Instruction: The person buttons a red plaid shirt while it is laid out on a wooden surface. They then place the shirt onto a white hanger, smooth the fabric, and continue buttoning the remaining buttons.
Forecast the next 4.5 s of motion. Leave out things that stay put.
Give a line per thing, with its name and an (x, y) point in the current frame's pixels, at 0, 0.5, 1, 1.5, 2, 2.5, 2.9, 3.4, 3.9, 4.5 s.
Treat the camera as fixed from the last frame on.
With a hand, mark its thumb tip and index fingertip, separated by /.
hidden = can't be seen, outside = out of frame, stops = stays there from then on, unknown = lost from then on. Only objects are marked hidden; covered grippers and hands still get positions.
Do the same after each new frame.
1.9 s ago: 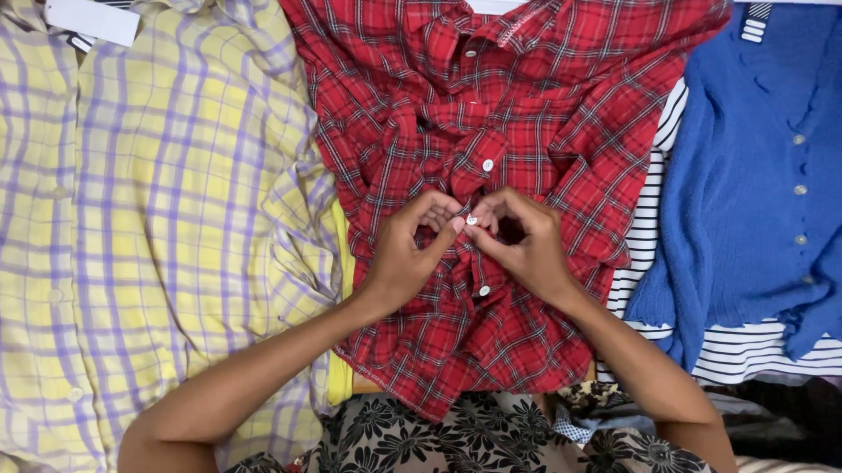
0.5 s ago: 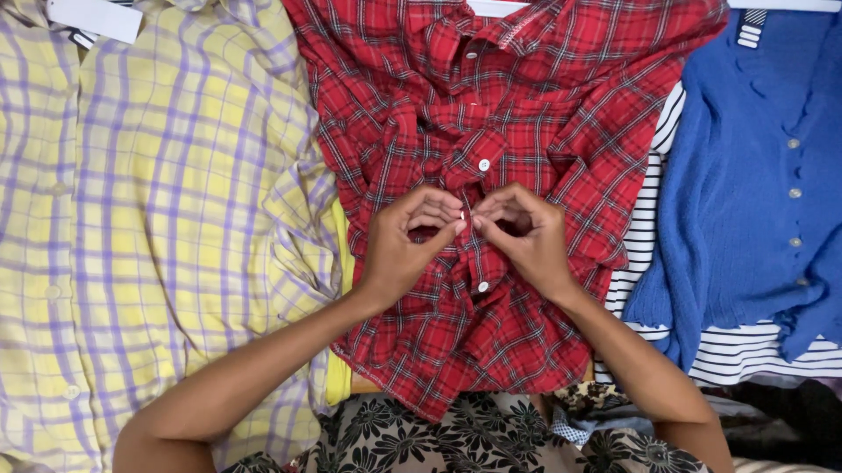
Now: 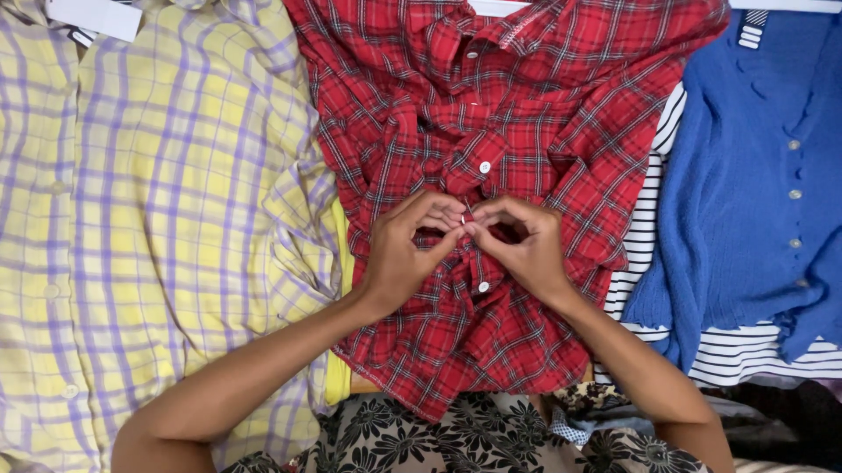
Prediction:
left hand: (463, 229)/(462, 209) (463, 226)/(461, 210) (461, 228)/(462, 211) (455, 222)/(461, 208) (461, 222)/(456, 213) (466, 224)/(438, 207) (434, 248)/(424, 238) (410, 213)/(420, 191) (439, 215)/(439, 205) (425, 229)/(433, 223)
right hand: (465, 228)/(472, 219) (467, 225)/(476, 229) (468, 225)/(475, 229) (483, 221)/(481, 226) (496, 199)/(501, 148) (479, 223)/(487, 147) (483, 214)/(494, 145) (482, 209)/(490, 146) (464, 239)/(474, 242) (466, 236)/(477, 226)

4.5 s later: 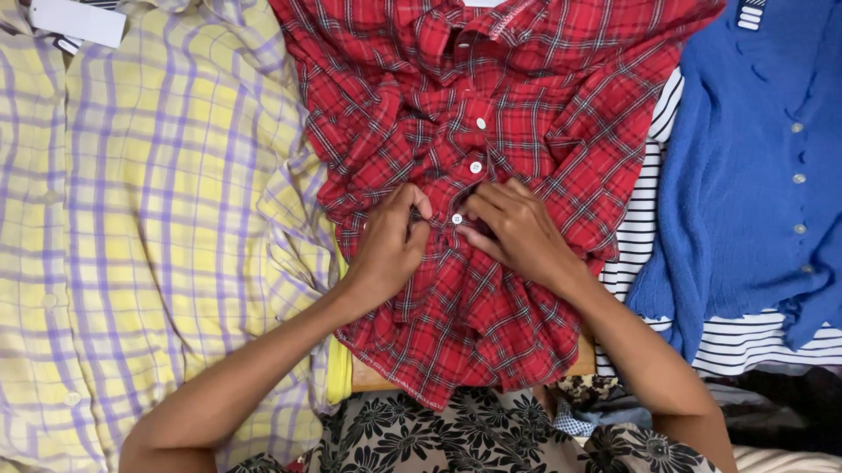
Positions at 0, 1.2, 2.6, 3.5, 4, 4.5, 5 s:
left hand: (419, 226)/(427, 220) (453, 237)/(444, 231) (451, 244)/(445, 238) (444, 226)/(451, 227) (430, 201)/(427, 189) (392, 210)/(384, 188) (454, 282)/(440, 242)
right hand: (460, 231)/(471, 221) (464, 230)/(464, 225) (459, 233)/(470, 229) (464, 231)/(470, 209) (493, 197)/(500, 187) (490, 192)/(495, 182) (498, 242)/(507, 220)

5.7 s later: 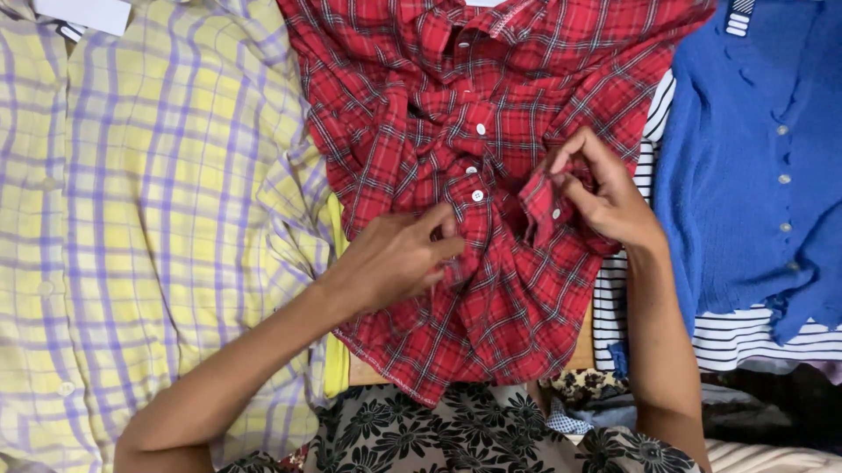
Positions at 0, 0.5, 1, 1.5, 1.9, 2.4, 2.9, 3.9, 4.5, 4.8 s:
red plaid shirt: (474, 168) (477, 165) (483, 175) (477, 156) (476, 133) (491, 152) (476, 177) (491, 210) (473, 182) (474, 187)
white plastic hanger: (483, 3) (483, 3) (483, 3) (483, 3) (483, 3) (483, 3) outside (476, 65) (472, 63) (477, 82)
left hand: (435, 265)/(454, 251) (398, 156)/(391, 159) (416, 374)/(391, 313) (399, 301)/(399, 302) (380, 181)/(395, 174) (386, 308)/(383, 286) (417, 309)/(369, 302) (374, 266)/(387, 197) (382, 154)/(351, 74) (372, 140)/(358, 89)
right hand: (555, 179)/(550, 166) (489, 305)/(457, 285) (603, 217)/(584, 228) (506, 335)/(465, 237) (479, 318)/(461, 208) (630, 247)/(570, 243) (638, 169)/(606, 182) (633, 236)/(621, 191) (580, 120)/(590, 105) (589, 127)/(607, 108)

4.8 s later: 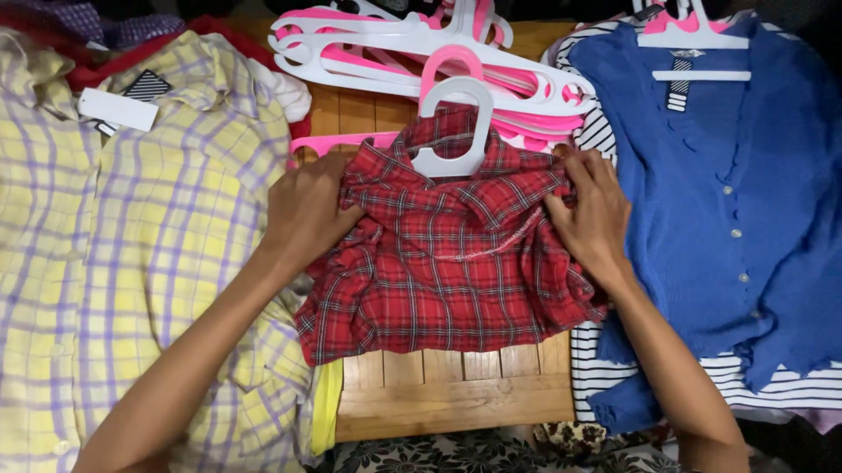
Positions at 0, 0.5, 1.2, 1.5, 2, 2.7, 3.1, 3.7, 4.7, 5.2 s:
red plaid shirt: (447, 250) (498, 285) (568, 264) (762, 288) outside (743, 95) (699, 113) (747, 106) (827, 249) (790, 259)
white plastic hanger: (450, 158) (512, 205) (582, 200) (794, 238) outside outside outside outside outside outside
left hand: (356, 211)/(344, 169) (378, 270)/(369, 220) (439, 257)/(437, 208) (601, 299)/(612, 225) (829, 171)/(807, 178) outside (644, 29)/outside (698, 55)/(716, 10) (765, 455)/(785, 397) outside/(830, 378)
right hand: (547, 196)/(561, 181) (639, 239)/(655, 220) (739, 231)/(749, 221) outside outside outside (783, 29)/(802, 18) outside outside outside

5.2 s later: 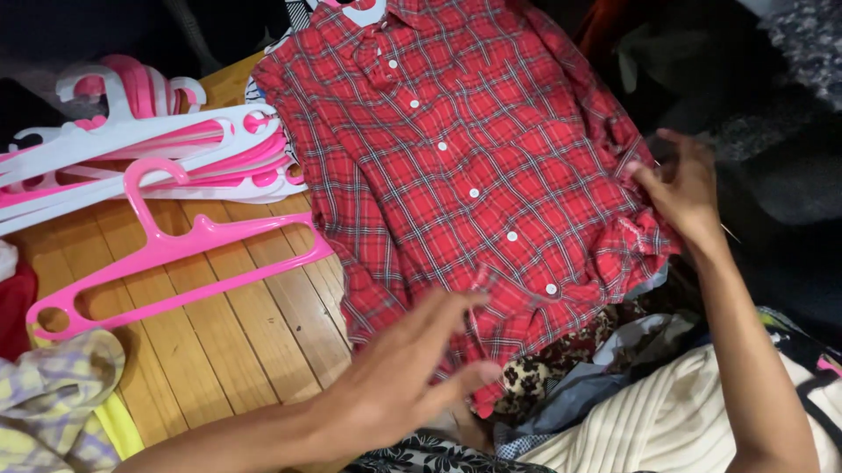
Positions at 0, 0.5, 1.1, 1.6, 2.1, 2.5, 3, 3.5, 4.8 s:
red plaid shirt: (474, 184) (461, 169) (459, 194) (465, 195) (473, 196) (477, 203) (480, 216) (483, 221) (471, 203)
left hand: (495, 367)/(486, 296) (542, 411)/(565, 341) (380, 274)/(359, 249) (375, 278)/(361, 243) (367, 294)/(311, 266) (392, 357)/(378, 355) (405, 384)/(377, 407) (464, 344)/(492, 300) (482, 347)/(489, 333)
right hand: (630, 165)/(659, 134) (671, 114)/(694, 118) (606, 173)/(626, 160) (622, 176)/(638, 154) (635, 178)/(648, 137) (685, 219)/(683, 199) (675, 240)/(698, 216) (540, 330)/(524, 295) (637, 268)/(618, 275)

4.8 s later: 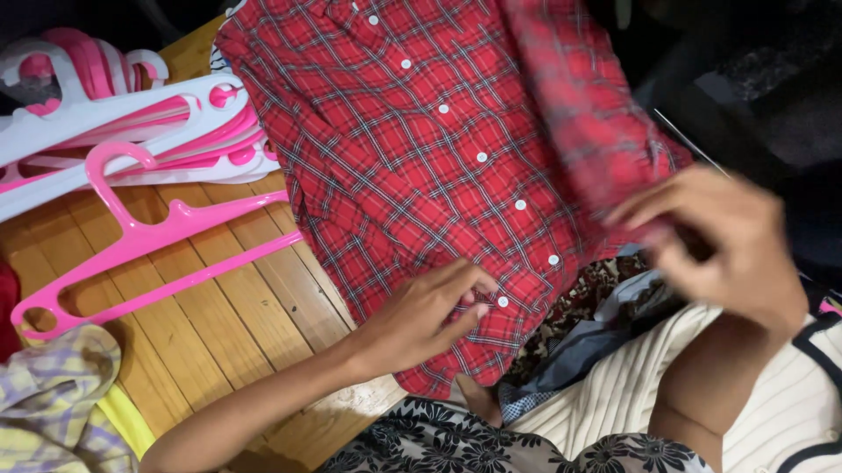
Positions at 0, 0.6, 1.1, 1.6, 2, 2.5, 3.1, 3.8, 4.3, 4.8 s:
red plaid shirt: (460, 164) (459, 159) (459, 160) (452, 161) (456, 152) (457, 157) (451, 134) (439, 106) (431, 92) (429, 94)
left hand: (481, 314)/(487, 299) (428, 316)/(436, 303) (419, 260)/(426, 249) (309, 152)/(327, 134) (328, 111)/(337, 90) (374, 171)/(343, 115) (288, 27)/outside (303, 46)/outside outside outside
right hand: (641, 222)/(620, 231) (524, 199)/(545, 181) (508, 207)/(502, 192) (484, 244)/(478, 243) (540, 182)/(549, 166) (447, 199)/(446, 153) outside outside outside outside

